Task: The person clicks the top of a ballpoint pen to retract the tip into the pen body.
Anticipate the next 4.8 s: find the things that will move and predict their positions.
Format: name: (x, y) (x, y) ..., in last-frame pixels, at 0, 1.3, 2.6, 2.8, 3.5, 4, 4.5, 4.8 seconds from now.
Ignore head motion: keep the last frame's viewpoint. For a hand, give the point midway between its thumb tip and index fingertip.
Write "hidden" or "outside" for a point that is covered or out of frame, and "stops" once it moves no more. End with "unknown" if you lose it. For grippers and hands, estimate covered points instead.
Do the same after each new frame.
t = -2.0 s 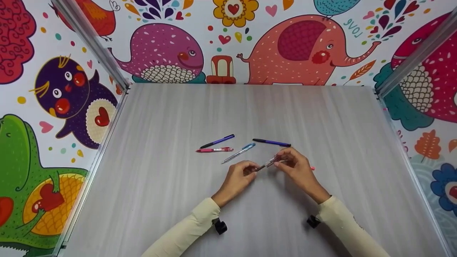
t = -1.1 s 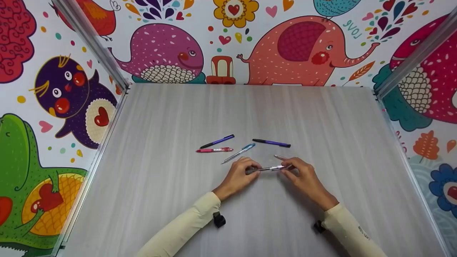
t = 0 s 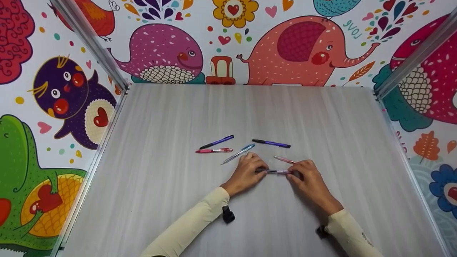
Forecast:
clear pen with dark purple clip: (275, 171) (258, 168) stops
left hand: (267, 174) (252, 166) (232, 164) stops
right hand: (288, 177) (276, 166) (260, 155) (258, 154) stops

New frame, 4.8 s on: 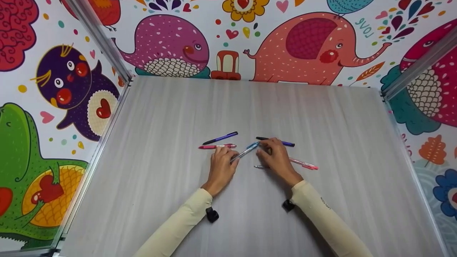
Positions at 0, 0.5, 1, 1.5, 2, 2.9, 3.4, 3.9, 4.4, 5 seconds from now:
clear pen with light blue top: (244, 152) (253, 151) (262, 151) (267, 152) (269, 153) (270, 157) (270, 155) (264, 155) (257, 157) (247, 159)
left hand: (239, 160) (246, 161) (256, 163) (262, 165) (266, 167) (269, 170) (266, 168) (257, 167) (248, 167) (237, 166)
right hand: (258, 151) (264, 147) (273, 145) (274, 145) (272, 147) (273, 150) (275, 148) (273, 151) (270, 156) (263, 161)

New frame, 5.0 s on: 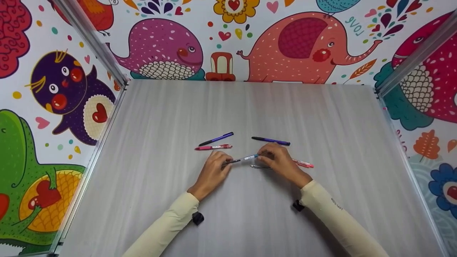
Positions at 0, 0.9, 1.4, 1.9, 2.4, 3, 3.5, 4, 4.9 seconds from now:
red pen with white label: (214, 147) (214, 147) (214, 147) (214, 147) (214, 147) (215, 147) (216, 147) (219, 150) (235, 150)
left hand: (233, 166) (228, 166) (228, 166) (224, 161) (217, 154) (210, 151) (208, 151) (209, 153) (226, 155)
right hand: (258, 160) (253, 161) (253, 162) (252, 159) (245, 154) (236, 152) (232, 151) (232, 153) (248, 151)

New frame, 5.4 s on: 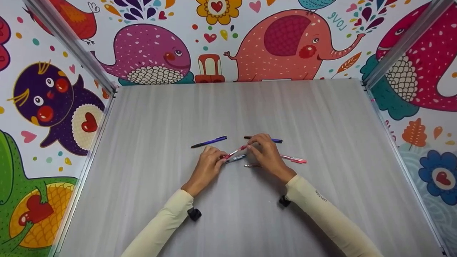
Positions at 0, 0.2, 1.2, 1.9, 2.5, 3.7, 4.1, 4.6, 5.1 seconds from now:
red pen with white label: (235, 152) (236, 152) (242, 152) (244, 155) (245, 158) stops
left hand: (227, 161) (230, 162) (239, 164) (244, 167) (246, 169) (248, 169) (247, 169) (246, 169) (243, 168)

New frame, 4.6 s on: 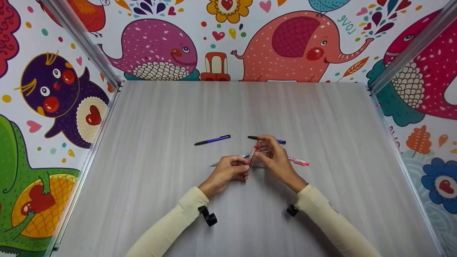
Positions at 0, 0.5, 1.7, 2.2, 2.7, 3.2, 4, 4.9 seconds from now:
red pen with white label: (251, 159) (250, 158) (251, 157) (265, 145) (276, 138) (280, 138) stops
left hand: (249, 169) (246, 167) (240, 161) (229, 155) (214, 149) (208, 147) stops
right hand: (256, 150) (260, 150) (263, 159) (277, 150) (287, 144) (291, 144) stops

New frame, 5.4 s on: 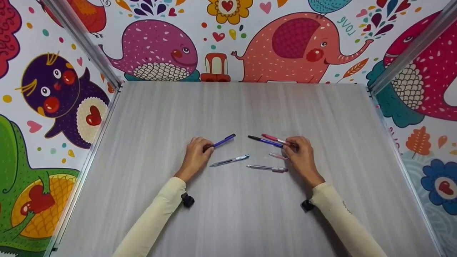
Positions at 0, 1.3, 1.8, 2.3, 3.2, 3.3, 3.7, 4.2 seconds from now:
blue pen with black grip: (219, 143) (242, 151) (248, 153) (253, 152) (258, 156) stops
left hand: (213, 150) (237, 159) (242, 160) (247, 162) (259, 167) stops
right hand: (285, 147) (261, 150) (262, 148) (264, 146) (258, 148) stops

